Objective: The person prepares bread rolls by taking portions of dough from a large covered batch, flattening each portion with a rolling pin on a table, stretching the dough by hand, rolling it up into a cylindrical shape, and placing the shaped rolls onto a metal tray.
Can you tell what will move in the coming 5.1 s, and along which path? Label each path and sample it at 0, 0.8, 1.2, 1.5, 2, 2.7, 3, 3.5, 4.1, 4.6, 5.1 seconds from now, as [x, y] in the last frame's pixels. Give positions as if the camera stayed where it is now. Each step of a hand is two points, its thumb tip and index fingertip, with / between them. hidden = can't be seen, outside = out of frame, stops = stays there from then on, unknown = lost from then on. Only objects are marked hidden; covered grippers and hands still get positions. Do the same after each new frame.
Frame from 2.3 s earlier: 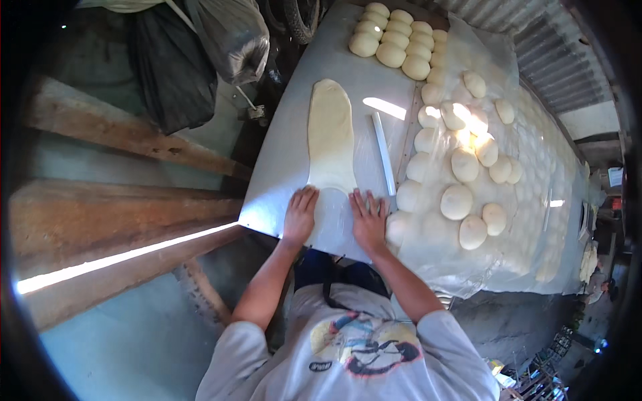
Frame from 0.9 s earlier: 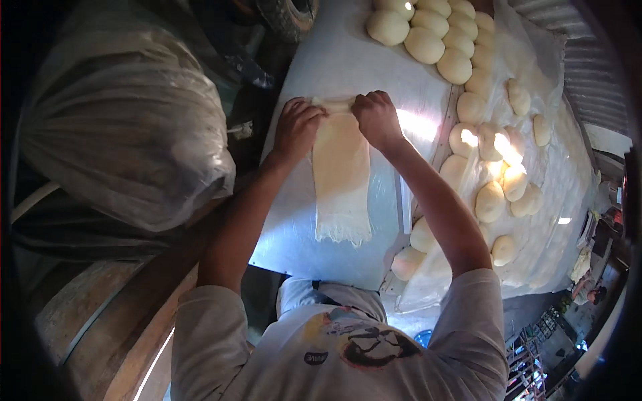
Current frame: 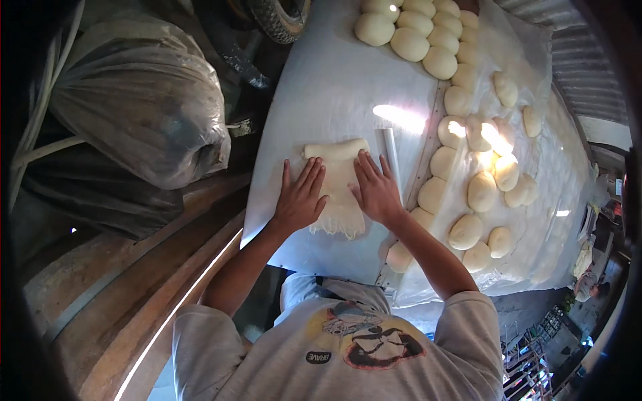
pale dough portion: [337, 175] [336, 211] [336, 228] [334, 228] [331, 233] [316, 175] [317, 215] [317, 209] [310, 224] [437, 337] [462, 288]
white pipe rolling pin: [392, 165] [392, 165] [392, 165] [392, 165] [392, 165] [392, 165] [392, 165] [392, 165] [392, 165] [395, 150] [338, 149]
left hand: [325, 195]/[317, 161] [331, 232]/[319, 201] [319, 255]/[318, 234] [304, 245]/[311, 225] [353, 250]/[336, 214] [304, 157]/[298, 132] [296, 187]/[282, 158] [311, 203]/[297, 174] [272, 180]/[271, 168] [383, 175]/[373, 151] [328, 175]/[305, 164]
right hand: [354, 174]/[361, 154] [346, 228]/[360, 202] [355, 249]/[358, 228] [362, 241]/[355, 221] [325, 246]/[328, 218] [325, 156]/[353, 131] [326, 214]/[351, 188] [338, 202]/[355, 182] [317, 243]/[310, 229] [439, 346]/[444, 338] [438, 283]/[439, 288]

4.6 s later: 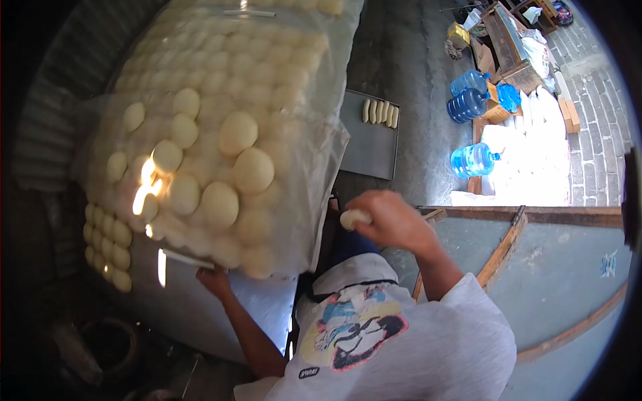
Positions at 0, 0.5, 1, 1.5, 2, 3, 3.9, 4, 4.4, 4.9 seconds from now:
pale dough portion: [353, 219] [369, 97] hidden hidden hidden hidden hidden hidden hidden hidden
pale dough portion: [121, 281] [121, 281] [121, 281] [124, 276] [203, 317] [203, 325] [200, 317] [203, 315] [217, 314] [217, 316]
white pipe rolling pin: [189, 261] [200, 300] [217, 288] [224, 327] [217, 325] [193, 315] [210, 315] [224, 316] [258, 316] [200, 258]
left hand: [215, 260]/[201, 267] [225, 299]/[220, 315] [238, 287]/[238, 296] [243, 321]/[241, 323] [236, 319]/[238, 321] [183, 321]/[171, 325] [210, 317]/[193, 329] [231, 317]/[213, 328] [253, 320]/[237, 330] [235, 331]/[220, 340]
right hand: [359, 225]/[351, 214] [360, 134]/[369, 128] [321, 173]/[318, 183] [136, 276]/[136, 270] [208, 288]/[209, 287] [177, 292]/[162, 283] [195, 296]/[176, 283] [218, 296]/[199, 284] [251, 297]/[229, 285] [229, 259]/[211, 252]

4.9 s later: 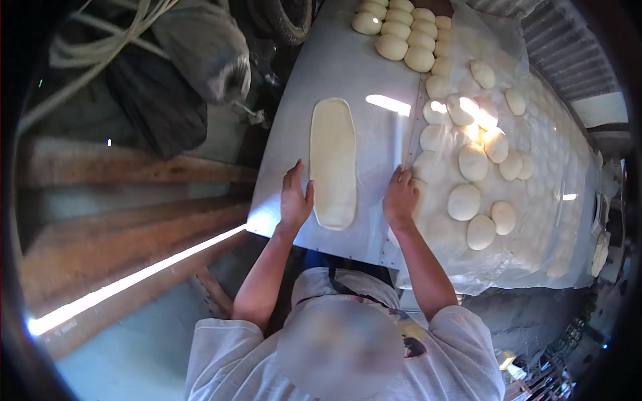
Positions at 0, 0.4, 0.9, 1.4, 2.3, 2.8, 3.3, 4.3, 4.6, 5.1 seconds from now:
pale dough portion: [333, 163] [333, 161] [334, 147] [336, 145] [338, 145] [338, 151] [339, 153] [338, 173] [337, 198] [336, 199]
left hand: [309, 182]/[297, 160] [324, 113]/[324, 93] [304, 108]/[310, 106] [314, 191]/[321, 175] [337, 168]/[337, 157] [322, 107]/[329, 103] [337, 128]/[330, 98] [329, 193]/[320, 165] [318, 231]/[315, 206] [306, 207]/[315, 192]
right hand: [392, 187]/[400, 167] [345, 121]/[346, 111] [363, 103]/[356, 103] [364, 197]/[357, 180] [356, 163]/[352, 154] [348, 110]/[347, 108] [343, 120]/[350, 104] [348, 181]/[358, 159] [361, 218]/[367, 197] [360, 205]/[352, 186]

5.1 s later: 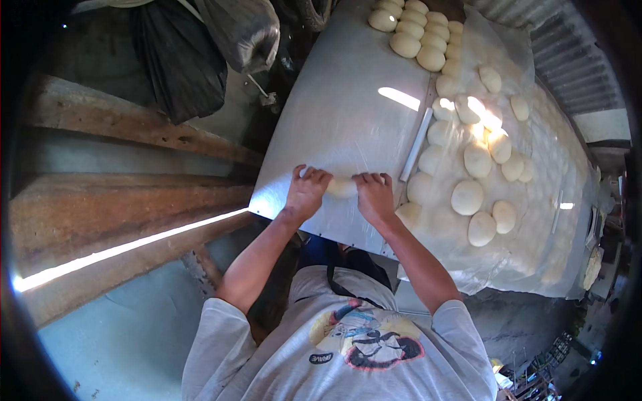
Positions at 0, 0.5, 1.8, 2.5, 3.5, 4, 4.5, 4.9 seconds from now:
pale dough portion: [341, 186] [342, 196] [345, 171] [324, 179] [478, 286] hidden hidden hidden
pale dough portion: [405, 45] [405, 45] [405, 45] [405, 45] [405, 45] [405, 45] [404, 48] [411, 93]
white pipe rolling pin: [415, 144] [415, 144] [415, 144] [415, 144] [389, 140] [392, 144] [338, 128] [334, 129]
left hand: [311, 192]/[321, 177] [358, 186]/[348, 151] [329, 151]/[322, 125] [282, 149]/[284, 142] [349, 157]/[337, 146] [360, 163]/[344, 165] [327, 169]/[318, 171] [330, 168]/[322, 168]
right hand: [365, 193]/[358, 174] [328, 193]/[331, 169] [374, 151]/[387, 136] [336, 214]/[326, 199] [441, 286]/[443, 294] [496, 268]/[496, 263] [393, 51]/[396, 54] [420, 116]/[416, 115]

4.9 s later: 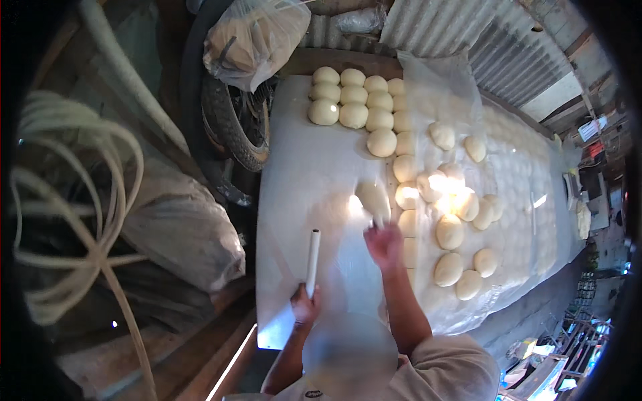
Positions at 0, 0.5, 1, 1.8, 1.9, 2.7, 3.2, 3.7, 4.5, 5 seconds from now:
pale dough portion: [373, 198] [332, 289] [325, 267] [322, 251] [322, 250] [323, 265] [323, 265] [329, 271] [328, 249] [328, 251]
white pipe rolling pin: [313, 266] [313, 291] [321, 244] [320, 244] [323, 266] [343, 326] [390, 244] stops
left hand: [317, 286]/[309, 287] [298, 301]/[292, 293] [301, 231]/[291, 212] [307, 232]/[296, 232] [309, 245]/[295, 231] [321, 328]/[307, 312] [304, 238]/[292, 219] [310, 235]/[313, 230] [324, 319]/[321, 304] [345, 323]/[340, 306]
right hand: [387, 216]/[384, 217] [357, 311]/[356, 300] [345, 225]/[352, 207] [332, 224]/[342, 201] [332, 240]/[344, 214] [358, 322]/[359, 307] [342, 227]/[346, 207] [345, 233]/[340, 229] [364, 308]/[357, 295] [351, 315]/[345, 303]

